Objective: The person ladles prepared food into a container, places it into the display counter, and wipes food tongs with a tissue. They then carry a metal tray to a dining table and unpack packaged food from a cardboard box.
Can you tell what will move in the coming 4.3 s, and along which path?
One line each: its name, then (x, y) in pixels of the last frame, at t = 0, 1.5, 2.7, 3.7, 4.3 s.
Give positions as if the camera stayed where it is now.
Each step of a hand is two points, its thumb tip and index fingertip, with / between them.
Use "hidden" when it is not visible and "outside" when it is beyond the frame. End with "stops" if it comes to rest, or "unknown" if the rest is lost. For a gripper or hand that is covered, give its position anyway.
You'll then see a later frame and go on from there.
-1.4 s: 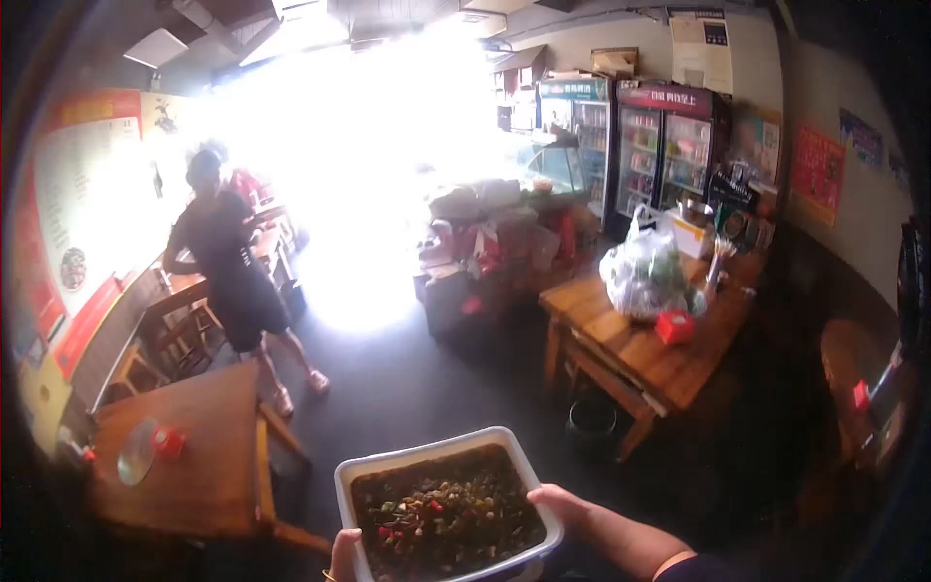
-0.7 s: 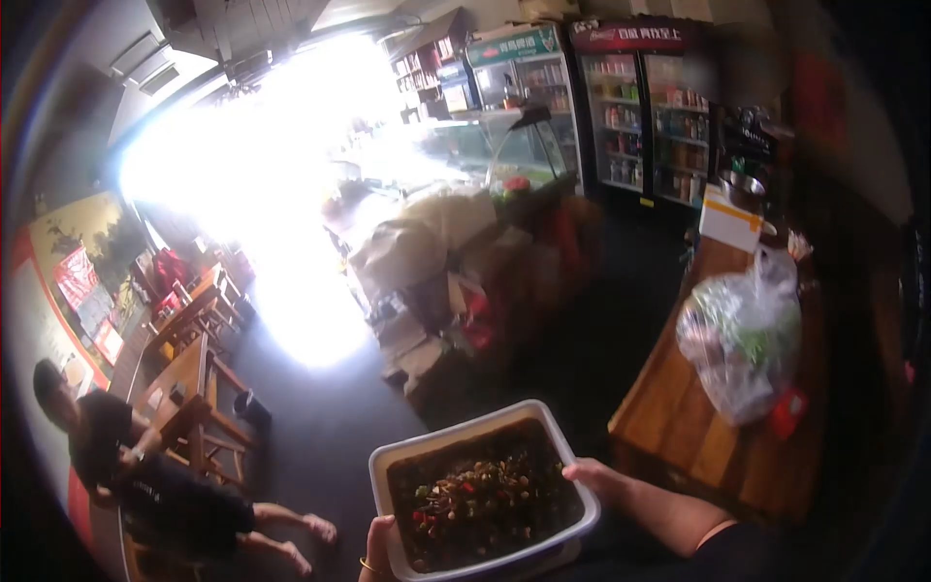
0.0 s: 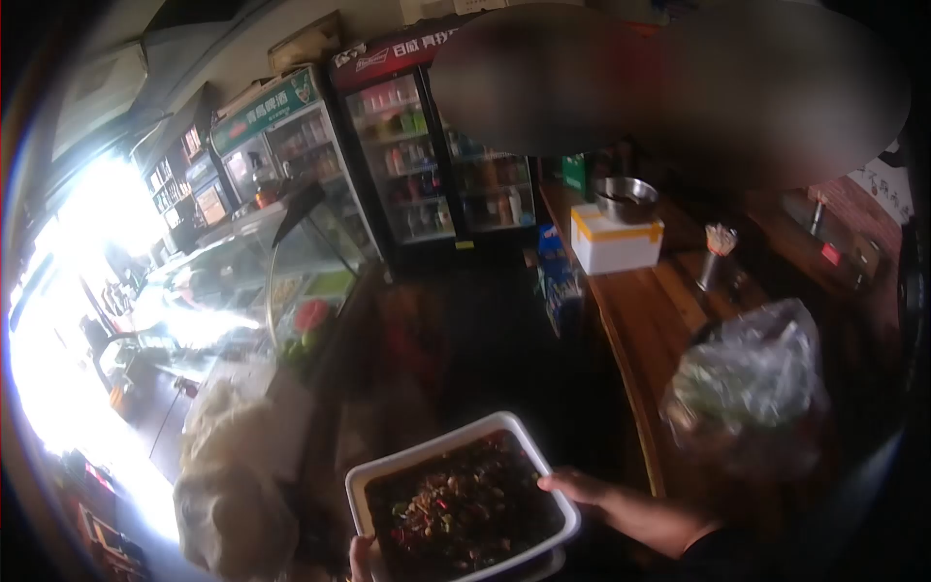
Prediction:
white tub of dark noodles with chili and peanuts: (460, 505) (388, 193) (262, 230) (243, 249) (245, 251)
white tub of tofu strips with green and red peppers: (535, 569) hidden (284, 237) (255, 265) (258, 267)
left hand: (369, 531)/(393, 524) (372, 201)/(375, 209) (251, 234)/(253, 238) (229, 251)/(231, 253) (230, 254)/(232, 258)
right hand: (539, 485)/(531, 490) (406, 173)/(403, 184) (275, 218)/(274, 225) (262, 238)/(264, 243) (263, 241)/(264, 247)

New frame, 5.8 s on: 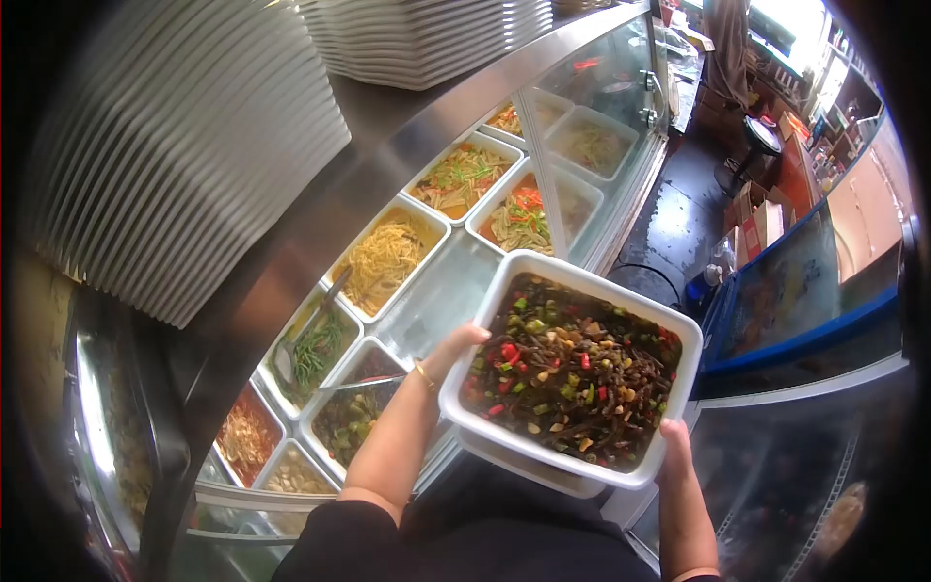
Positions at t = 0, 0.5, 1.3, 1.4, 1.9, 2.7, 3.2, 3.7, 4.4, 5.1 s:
white tub of dark noodles with chili and peanuts: (572, 367) (534, 380) hidden hidden hidden hidden hidden hidden hidden hidden
white tub of tofu strips with green and red peppers: (524, 466) (550, 480) (498, 400) (487, 403) (493, 431) hidden hidden hidden hidden hidden
green cloth: hidden hidden hidden hidden hidden hidden (733, 55) (710, 55) (739, 33) (768, 38)
left hand: (486, 333)/(515, 328) (419, 410)/(449, 386) (348, 439)/(344, 418) (333, 436)/(329, 417) (313, 501)/(298, 487) (743, 228)/(744, 207) (752, 142)/(742, 132) (710, 67)/(704, 63) (728, 38)/(732, 40) (763, 39)/(764, 39)
right hand: (666, 422)/(644, 399) (644, 360)/(618, 352) (464, 239)/(455, 242) (451, 232)/(443, 234) (511, 273)/(504, 261) (771, 240)/(767, 216) (767, 168)/(767, 162) (785, 157)/(787, 161) (739, 38)/(736, 36) (793, 50)/(795, 48)

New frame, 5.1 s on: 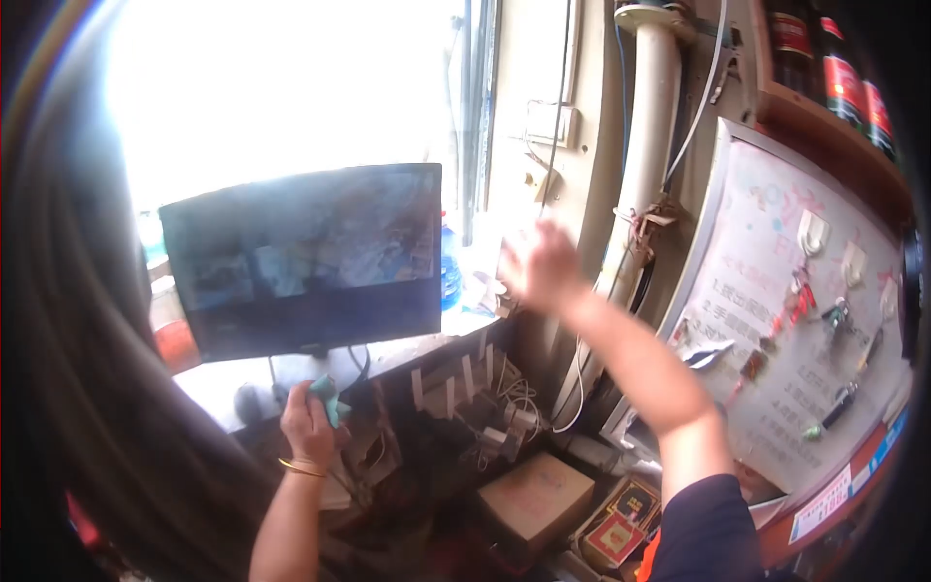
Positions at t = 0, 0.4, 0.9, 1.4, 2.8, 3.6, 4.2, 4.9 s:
green cloth: (327, 399) (334, 373) (335, 372) (327, 379) hidden hidden hidden hidden
right hand: (503, 264)/(507, 234) (518, 154)/(523, 127) (502, 155)/(507, 134) (457, 323)/(451, 313) unknown

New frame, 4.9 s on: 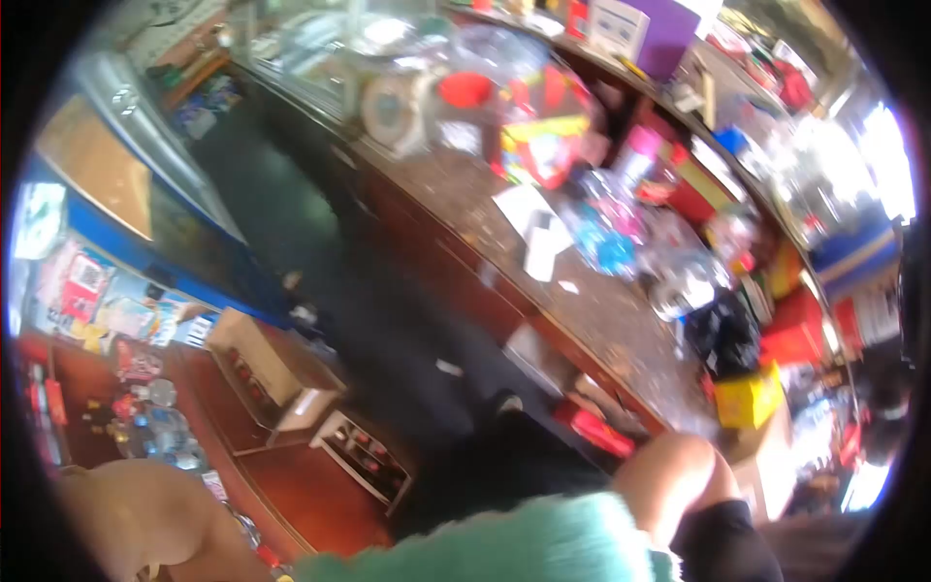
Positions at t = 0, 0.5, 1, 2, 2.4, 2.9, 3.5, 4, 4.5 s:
green cloth: (502, 546) (426, 151) (393, 124) (406, 121) (526, 160) hidden hidden hidden hidden
right hand: outside (422, 170)/(417, 170) (341, 141)/(332, 131) (443, 144)/(453, 153) (509, 158)/(509, 161) (390, 149)/(395, 137) (249, 90)/(246, 85) (236, 63)/(236, 64) (288, 29)/(286, 32)

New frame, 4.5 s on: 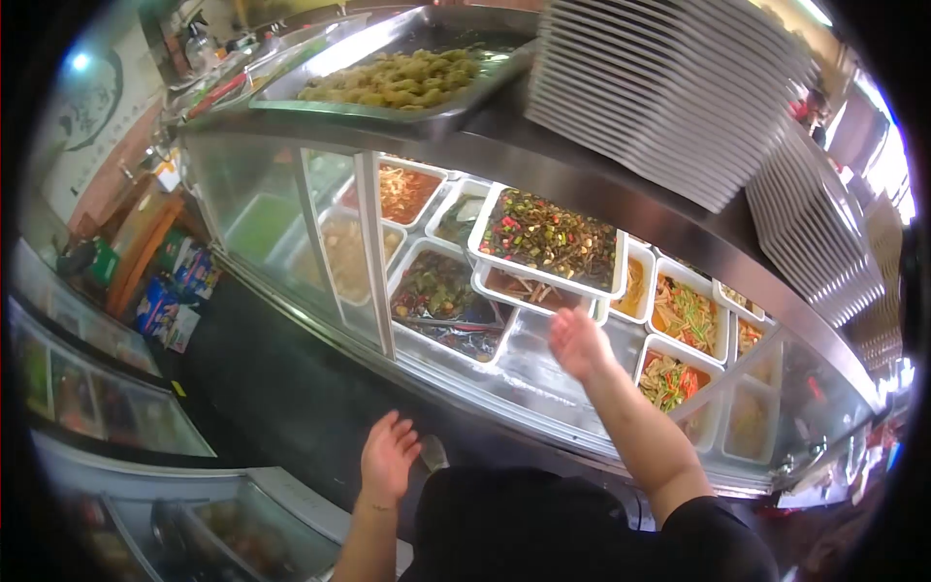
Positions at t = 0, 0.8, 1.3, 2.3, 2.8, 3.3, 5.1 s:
white tub of dark noodles with chili and peanuts: (553, 237) (553, 237) (532, 269) (534, 166) hidden hidden hidden
left hand: (385, 425)/(395, 415) (452, 295)/(447, 269) (476, 233)/(481, 243) (467, 169)/(470, 158) unknown
right hand: (575, 308)/(563, 313) (585, 290)/(578, 300) (620, 266)/(622, 267) (604, 180)/(598, 186) unknown

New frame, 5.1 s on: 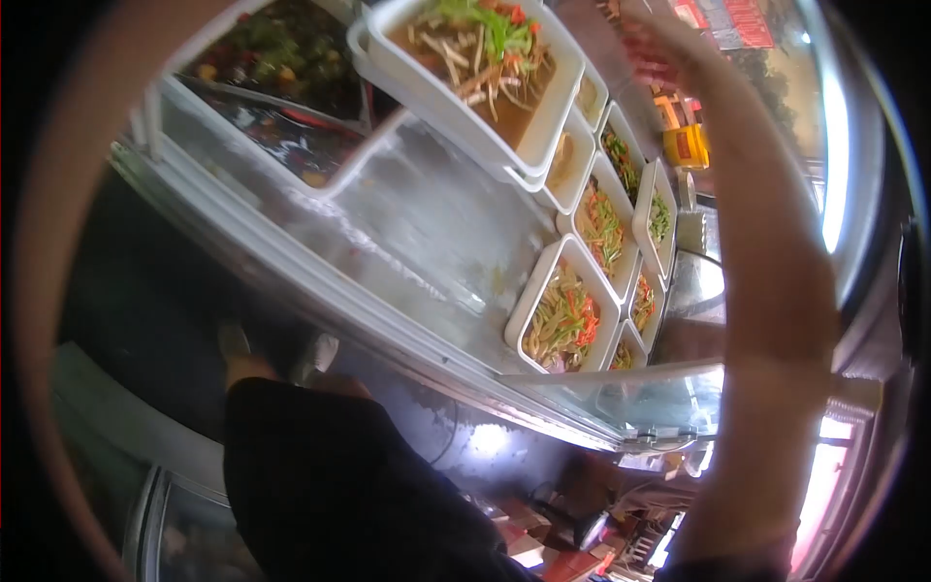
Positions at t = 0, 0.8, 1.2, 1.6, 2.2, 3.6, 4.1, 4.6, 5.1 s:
white tub of tofu strips with green and red peppers: (473, 65) (473, 65) (473, 65) (383, 101) (367, 20) (394, 74) (377, 130) (377, 159) (356, 195)
white tub of leafy greens: (521, 178) (521, 178) (521, 178) (542, 181) (562, 135) hidden hidden hidden hidden
right hand: (625, 13)/(624, 29) (454, 300)/(450, 288) (544, 205)/(535, 207) (526, 183)/(489, 187) (471, 129)/(454, 135) (461, 312)/(435, 292) (447, 313)/(428, 287) (402, 237)/(382, 229) (410, 257)/(389, 261)

